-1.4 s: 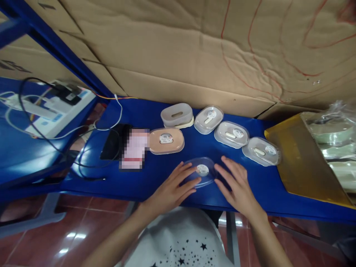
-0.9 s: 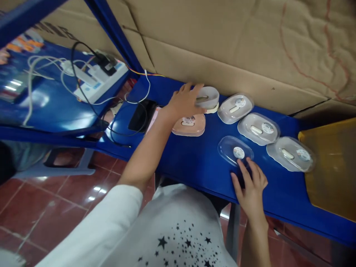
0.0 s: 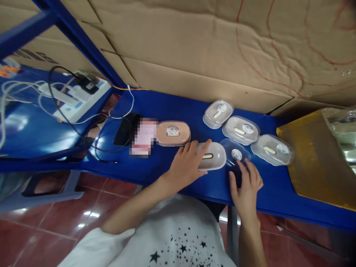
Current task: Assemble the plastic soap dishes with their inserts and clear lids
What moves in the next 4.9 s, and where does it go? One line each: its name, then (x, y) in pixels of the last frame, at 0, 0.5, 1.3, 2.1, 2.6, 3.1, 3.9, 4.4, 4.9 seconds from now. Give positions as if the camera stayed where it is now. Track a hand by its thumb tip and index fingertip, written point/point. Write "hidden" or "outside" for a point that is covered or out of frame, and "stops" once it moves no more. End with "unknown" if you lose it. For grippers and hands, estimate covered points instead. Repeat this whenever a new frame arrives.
gray slotted soap dish: (210, 156) (196, 135) (206, 167) (202, 172) (207, 169) (206, 169) (185, 118) (180, 113) (180, 113)
clear lid with sticker: (235, 153) (235, 153) (235, 153) (235, 153) (214, 167) (207, 168) (186, 115) (178, 109) (182, 110)
cream soap dish tray: (196, 135) (205, 170) hidden hidden hidden hidden hidden hidden hidden
clear lid with sticker: (242, 129) (242, 129) (242, 129) (242, 129) (242, 129) (242, 129) (242, 129) (243, 130) (250, 125)
peach slotted soap dish: (173, 134) (173, 134) (173, 134) (173, 134) (173, 134) (173, 134) (181, 151) (194, 163) (194, 163)
clear lid with sticker: (173, 131) (173, 131) (173, 131) (173, 131) (173, 131) (173, 131) (181, 148) (193, 140) (196, 138)
left hand: (204, 169)/(209, 138) (199, 152)/(193, 119) (206, 186)/(208, 157) (200, 189)/(205, 167) (199, 183)/(202, 158) (197, 182)/(203, 161) (178, 164)/(183, 153) (192, 156)/(193, 136) (176, 120)/(188, 105)
right hand: (230, 175)/(236, 161) (213, 185)/(206, 176) (231, 183)/(237, 167) (221, 186)/(216, 174) (229, 186)/(227, 173) (216, 188)/(211, 176) (206, 142)/(192, 129) (224, 155)/(226, 136) (247, 124)/(245, 115)

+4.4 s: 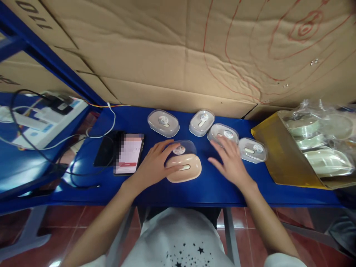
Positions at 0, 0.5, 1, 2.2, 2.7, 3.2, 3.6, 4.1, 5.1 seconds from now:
gray slotted soap dish: (164, 125) (164, 125) (164, 125) (172, 128) (174, 126) (175, 128) (165, 114) (169, 122) (168, 118)
clear lid with sticker: (164, 122) (167, 122) (176, 114) (172, 112) (172, 112) (172, 112) (172, 112) (172, 112) hidden
gray slotted soap dish: (201, 124) (201, 124) (201, 124) (201, 124) (201, 124) (201, 124) (201, 124) (203, 122) (210, 120)
clear lid with sticker: (202, 121) (202, 121) (202, 121) (202, 121) (202, 121) (202, 121) (202, 119) (220, 125) (223, 127)
gray slotted soap dish: (222, 137) (222, 137) (222, 137) (222, 137) (214, 143) (236, 118) (243, 122) stops
clear lid with sticker: (224, 134) (229, 129) (226, 122) (228, 125) stops
gray slotted soap dish: (251, 151) (251, 151) (251, 151) (251, 151) (251, 151) (251, 151) (251, 151) (251, 151) (242, 154)
clear lid with sticker: (253, 149) (253, 149) (253, 149) (247, 142) (248, 136) stops
peach slotted soap dish: (184, 168) (184, 168) (184, 168) (184, 168) (184, 168) (184, 168) (184, 168) (184, 168) (193, 162)
left hand: (181, 165)/(180, 145) (162, 132)/(172, 117) (179, 119)/(178, 106) (170, 137)/(173, 133) (171, 131)/(172, 130) (172, 130)/(173, 130) (161, 122)/(164, 119) (166, 133)/(171, 129) (195, 172)/(193, 173)
right hand: (211, 159)/(210, 142) (226, 128)/(224, 121) (215, 118)/(213, 114) (243, 145)/(244, 134) (208, 153)/(207, 145) (227, 131)/(223, 124) (201, 138)/(192, 127) (198, 128)/(199, 125) (239, 162)/(236, 152)

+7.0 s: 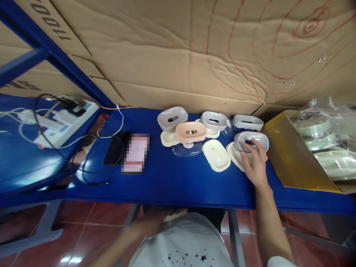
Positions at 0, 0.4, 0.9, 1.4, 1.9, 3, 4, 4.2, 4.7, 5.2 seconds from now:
gray slotted soap dish: (251, 142) (250, 142) (251, 141) (254, 139) (244, 152) stops
peach slotted soap dish: (191, 132) (191, 132) (189, 132) (204, 143) (207, 151) (219, 146) (211, 145) (210, 145) (195, 178) (197, 179)
clear lid with sticker: (187, 148) (187, 148) (187, 148) (187, 148) (187, 148) (186, 145) (170, 155) stops
cream soap dish tray: (175, 215) (179, 182) (189, 173) (189, 174) (189, 174) (189, 174) (199, 172) (199, 174) (195, 188) hidden
left hand: (166, 227)/(172, 218) (174, 183)/(172, 170) (185, 152)/(191, 141) (195, 152)/(200, 149) (200, 162)/(208, 155) (183, 159)/(185, 147) (186, 180)/(192, 171) (189, 186)/(195, 181) (184, 191)/(192, 178) (188, 190)/(195, 177)
right hand: (242, 154)/(242, 145) (241, 154)/(243, 145) (203, 181)/(193, 172) (237, 152)/(241, 139) (239, 128)/(243, 120) (218, 160)/(213, 151) (209, 177)/(206, 162) (217, 161)/(211, 152) (205, 196)/(196, 190) (214, 196)/(199, 190)

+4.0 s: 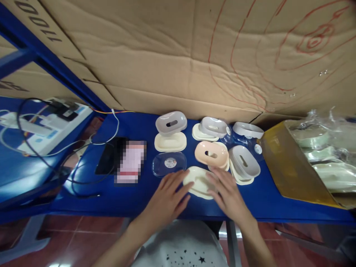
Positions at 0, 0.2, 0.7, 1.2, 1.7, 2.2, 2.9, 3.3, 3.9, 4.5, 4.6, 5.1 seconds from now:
cream soap dish tray: (170, 142) (170, 142) (170, 142) (170, 142) (170, 142) (170, 142) (170, 142) (170, 142) (197, 159) (197, 173) stops
gray slotted soap dish: (245, 162) (245, 162) (245, 162) (245, 162) (245, 162) (245, 162) (245, 162) (245, 162) (245, 162) (258, 180) (260, 181) (256, 170)
peach slotted soap dish: (211, 154) (210, 154) (195, 189) (197, 190) (193, 190) (193, 190) (194, 191) (178, 178) (161, 159) (166, 146) stops
clear lid with sticker: (169, 164) (169, 164) (169, 164) (169, 164) (169, 163) (185, 171) (195, 189) (179, 176) (161, 156) (166, 143) stops
cream soap dish tray: (199, 182) (199, 184) (195, 199) hidden hidden hidden hidden hidden hidden hidden hidden hidden
left hand: (185, 191)/(192, 181) (188, 197)/(194, 191) (183, 202)/(191, 188) (187, 201)/(195, 188) (169, 186)/(179, 172) (179, 187)/(184, 169) (188, 204)/(194, 191) (172, 189)/(179, 176) (160, 168)/(162, 154) (166, 126)/(163, 112) (164, 122)/(161, 111) (162, 115)/(162, 108)
right hand: (209, 187)/(206, 172) (218, 170)/(211, 162) (205, 208)/(195, 201) (214, 208)/(198, 202) (221, 189)/(213, 178) (210, 198)/(209, 182) (209, 205)/(202, 197) (194, 178)/(186, 166) (207, 177)/(203, 169) (240, 189)/(238, 179) (240, 186)/(239, 177) (211, 185)/(205, 174)

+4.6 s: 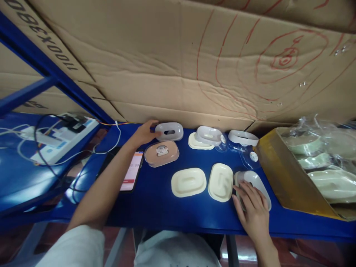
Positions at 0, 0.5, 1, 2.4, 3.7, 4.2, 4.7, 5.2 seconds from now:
gray slotted soap dish: (169, 132) (169, 129) (180, 141) (185, 181) (171, 181) (173, 186) (175, 192) (177, 190)
clear lid with sticker: hidden hidden hidden (167, 134) (175, 186) (173, 184) (174, 190) (176, 189)
gray slotted soap dish: (253, 189) (248, 177) stops
left hand: (161, 132)/(159, 122) (159, 125)/(159, 119) (168, 136)/(167, 128) (174, 198)/(179, 186) (158, 184)/(164, 188) (163, 191)/(164, 172) (166, 210)/(169, 186) (165, 204)/(169, 186)
right hand: (236, 195)/(234, 185) (205, 193)/(200, 182) (203, 181)/(206, 163) (195, 194)/(187, 187) (191, 198)/(185, 180) (182, 198)/(178, 181) (183, 208)/(172, 201) (189, 205)/(173, 200)

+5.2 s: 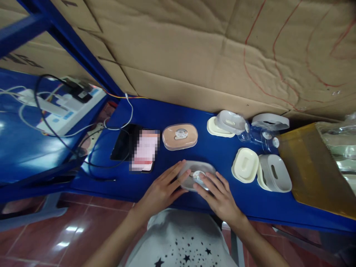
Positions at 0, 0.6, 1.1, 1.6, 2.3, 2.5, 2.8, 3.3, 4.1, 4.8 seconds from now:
gray slotted soap dish: (197, 177) (189, 155) stops
clear lid with sticker: (197, 176) (190, 154) stops
gray slotted soap dish: (231, 122) (231, 122) (231, 122) (231, 122) (231, 122) (231, 122) (231, 122) (231, 122) (231, 122) (233, 167)
clear lid with sticker: (245, 132) (245, 132) (245, 132) (245, 132) (245, 132) (245, 132) (248, 146) (216, 185) (211, 181) (198, 163)
cream soap dish tray: (245, 165) (247, 162) (217, 174) (212, 188) hidden hidden hidden hidden hidden hidden
gray slotted soap dish: (275, 173) (275, 173) (276, 171) (224, 178) (215, 186) (218, 185) (215, 182) (214, 184) (211, 183) (198, 165)
left hand: (184, 187)/(192, 172) (182, 170)/(192, 160) (202, 190)/(213, 186) (210, 192)/(218, 179) (207, 198)/(209, 190) (210, 199)/(212, 190) (202, 193)/(208, 179) (200, 193)/(208, 178) (205, 196)/(210, 176) (194, 174)/(192, 159)
right hand: (207, 190)/(193, 186) (225, 174)/(226, 160) (257, 183)/(258, 171) (236, 200)/(226, 190) (243, 170)/(245, 154) (236, 135)/(249, 123) (257, 154)/(253, 144) (222, 207)/(220, 187) (221, 200)/(217, 186) (247, 193)/(244, 185)

